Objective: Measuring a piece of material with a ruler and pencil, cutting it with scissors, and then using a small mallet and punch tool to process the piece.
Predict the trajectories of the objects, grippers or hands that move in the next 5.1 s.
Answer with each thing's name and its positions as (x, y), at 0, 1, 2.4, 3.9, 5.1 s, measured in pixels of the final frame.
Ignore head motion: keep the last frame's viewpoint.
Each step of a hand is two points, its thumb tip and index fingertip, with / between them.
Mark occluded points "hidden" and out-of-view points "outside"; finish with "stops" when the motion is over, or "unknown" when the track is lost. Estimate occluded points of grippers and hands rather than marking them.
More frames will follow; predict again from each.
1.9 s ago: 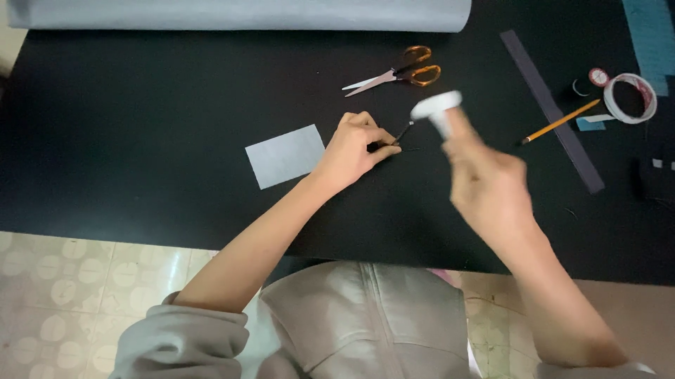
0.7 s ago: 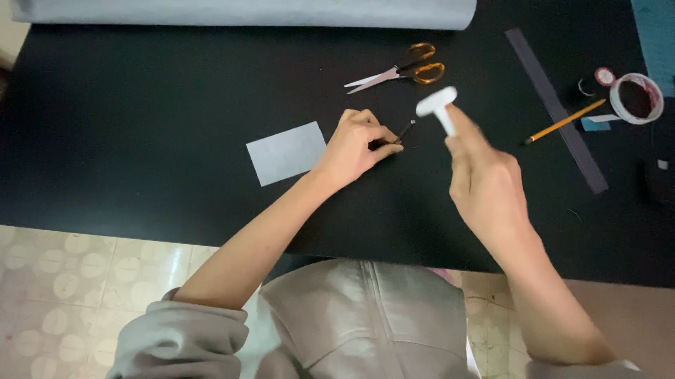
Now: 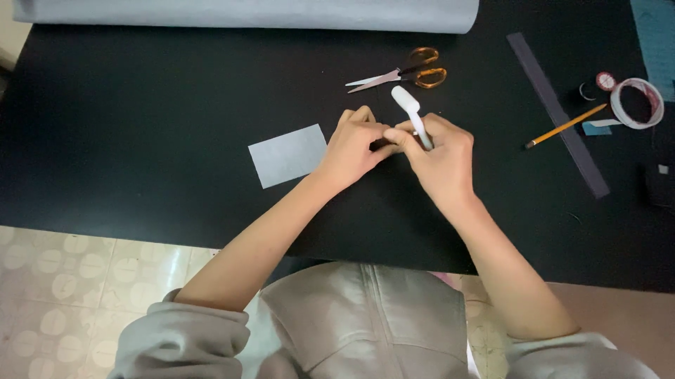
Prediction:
small white mallet: (413, 116) (384, 136) (408, 120) (421, 115) (433, 113)
left hand: (401, 147)/(387, 149) (383, 144)/(390, 136) (389, 147)/(395, 139) (375, 126)/(396, 119) (392, 140)/(396, 140)
right hand: (392, 129)/(397, 126) (396, 133)/(398, 141) (409, 121)/(412, 134) (417, 120)/(411, 135) (413, 123)/(415, 127)

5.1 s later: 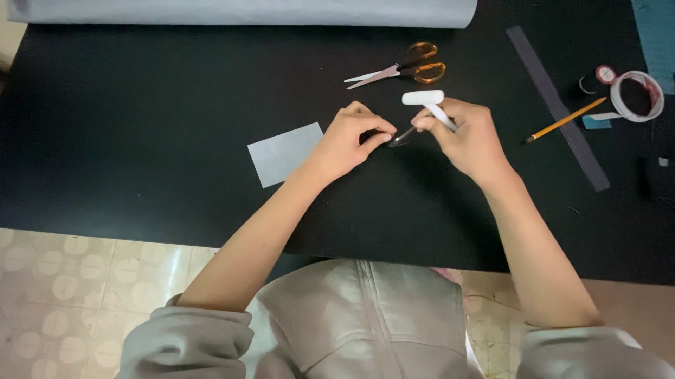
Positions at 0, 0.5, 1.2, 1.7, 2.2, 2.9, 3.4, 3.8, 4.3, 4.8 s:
small white mallet: (432, 107) (449, 106) (414, 141) (382, 142) (384, 134) (393, 127) (399, 125) (395, 124) (403, 122) (404, 117)
thin metal punch tool: (407, 133) (417, 131) (420, 135) (393, 130) (395, 125) (403, 122) (408, 120) (404, 119) (409, 118) (408, 111)
left hand: (391, 136)/(395, 136) (387, 139)/(393, 135) (388, 139)/(392, 132) (399, 141)/(397, 133) (396, 138)/(394, 129) (387, 137)/(390, 125) (388, 137)/(394, 127) (390, 139)/(394, 134) (393, 142)/(398, 134) (409, 138)/(402, 132)
right hand: (412, 118)/(415, 122) (427, 113)/(425, 121) (415, 138)/(410, 135) (399, 138)/(396, 130) (400, 133)/(400, 124) (405, 129)/(403, 122) (404, 125)/(405, 128) (405, 126)/(406, 130) (408, 123)/(412, 129) (400, 120)/(408, 121)

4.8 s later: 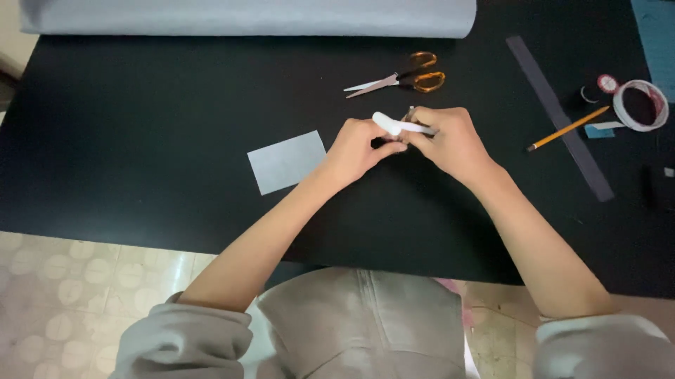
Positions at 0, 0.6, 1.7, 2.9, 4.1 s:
small white mallet: (402, 126) (454, 108) (470, 123) (446, 128) (440, 133)
thin metal punch tool: (406, 120) (409, 129) (405, 137) (400, 144) (401, 145)
right hand: (398, 129)/(405, 130) (443, 115)/(455, 65) (457, 100)/(465, 123) (413, 117)/(445, 129) (409, 123)/(425, 126)

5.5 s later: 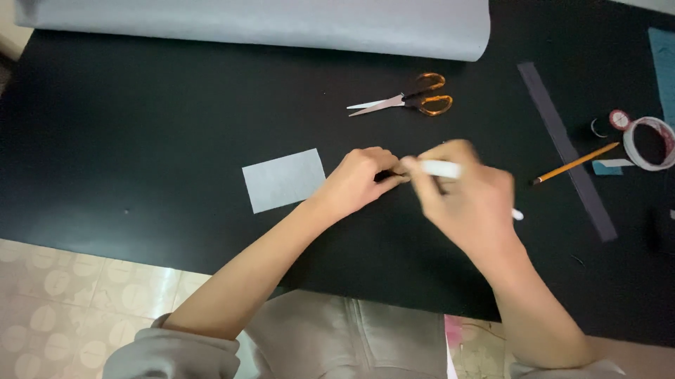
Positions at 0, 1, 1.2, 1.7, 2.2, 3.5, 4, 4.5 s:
small white mallet: (445, 175) (463, 170) (452, 168) (432, 183) (442, 172) (410, 176) (421, 165) (424, 168)
left hand: (402, 180)/(400, 175) (404, 178)/(403, 177) (404, 173)/(400, 175) (391, 156)/(402, 150) (392, 170)/(401, 154) (398, 176)/(398, 166) (395, 177)/(401, 174) (394, 176)/(401, 176)
right hand: (412, 162)/(423, 162) (429, 146)/(436, 148) (402, 167)/(413, 145) (407, 172)/(398, 174) (418, 164)/(410, 168) (404, 176)/(399, 173) (405, 165)/(410, 163) (406, 159)/(414, 162)

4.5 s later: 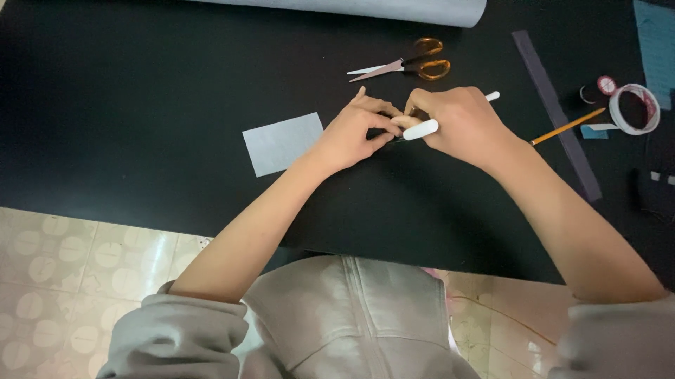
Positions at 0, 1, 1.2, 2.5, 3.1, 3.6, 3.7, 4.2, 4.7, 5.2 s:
small white mallet: (426, 127) (431, 129) (419, 132) (435, 118) (468, 92) (460, 102) (460, 103) (476, 98) (459, 102) (459, 101)
thin metal punch tool: hidden (403, 134) (404, 134) (410, 129) (421, 118) stops
left hand: (396, 137)/(403, 137) (394, 136)/(404, 139) (395, 137)/(404, 133) (386, 124)/(405, 121) (417, 135)/(409, 131) stops
right hand: (408, 118)/(416, 121) (408, 119)/(412, 124) (408, 123)/(411, 127) (409, 110)/(413, 119) (436, 117)/(443, 84) (430, 96)/(455, 95) (431, 95)/(456, 104) (460, 79)/(463, 105) (431, 96)/(461, 118) (446, 81)/(460, 121)

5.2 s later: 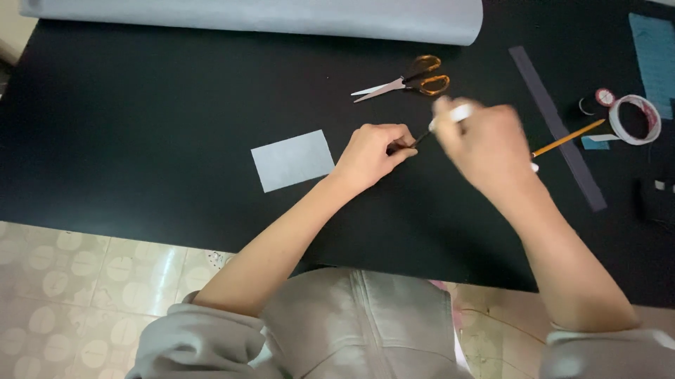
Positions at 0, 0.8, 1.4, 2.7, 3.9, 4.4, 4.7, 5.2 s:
small white mallet: (457, 119) (476, 101) (431, 140) (448, 128) (438, 157) (456, 135) (434, 131) (430, 133)
thin metal punch tool: (421, 138) (422, 136) (402, 141) (417, 145) hidden (422, 145) (417, 146) (414, 147)
left hand: (415, 151)/(412, 147) (415, 153)/(404, 153) (413, 151)/(407, 148) (399, 151)/(413, 145) (396, 150)/(414, 144) (395, 151)/(413, 143) (393, 153)/(410, 119) (390, 153)/(403, 112)
right hand: (444, 101)/(459, 138) (457, 91)/(463, 132) (412, 139)/(412, 134) (419, 127)/(423, 138) (422, 154)/(420, 149) (422, 132)/(439, 129) (412, 130)/(423, 134) (412, 134)/(418, 138)

